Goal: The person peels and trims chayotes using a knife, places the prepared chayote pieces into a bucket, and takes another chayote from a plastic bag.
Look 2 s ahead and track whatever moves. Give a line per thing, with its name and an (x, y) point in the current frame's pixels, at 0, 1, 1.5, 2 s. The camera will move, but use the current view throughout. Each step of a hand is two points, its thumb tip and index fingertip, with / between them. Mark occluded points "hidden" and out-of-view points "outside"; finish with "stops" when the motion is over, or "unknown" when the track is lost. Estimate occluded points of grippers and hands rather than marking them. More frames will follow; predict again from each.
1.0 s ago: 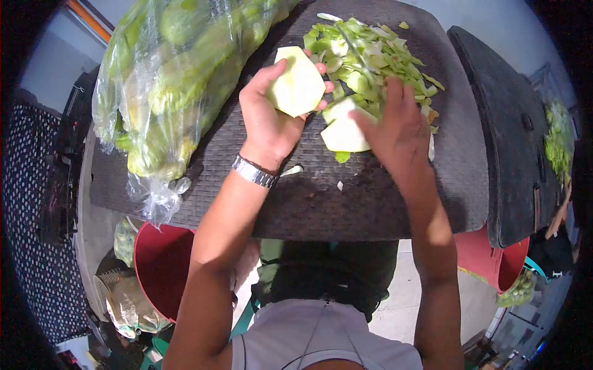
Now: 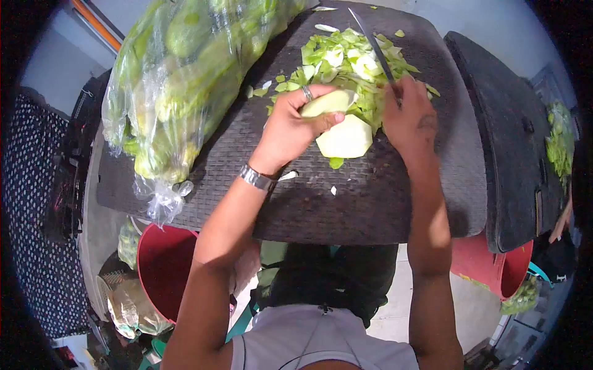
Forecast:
peeled chayote half: (328, 104) (332, 106) (210, 249) (214, 273)
kitchen knife: (379, 54) (341, 67) (364, 95) (362, 93)
left hand: (344, 119)/(343, 100) (327, 117)/(326, 97) (219, 263)/(220, 248) (212, 265)/(206, 269)
right hand: (387, 93)/(396, 90) (345, 97)/(361, 90) (398, 91)/(408, 92) (386, 92)/(404, 95)

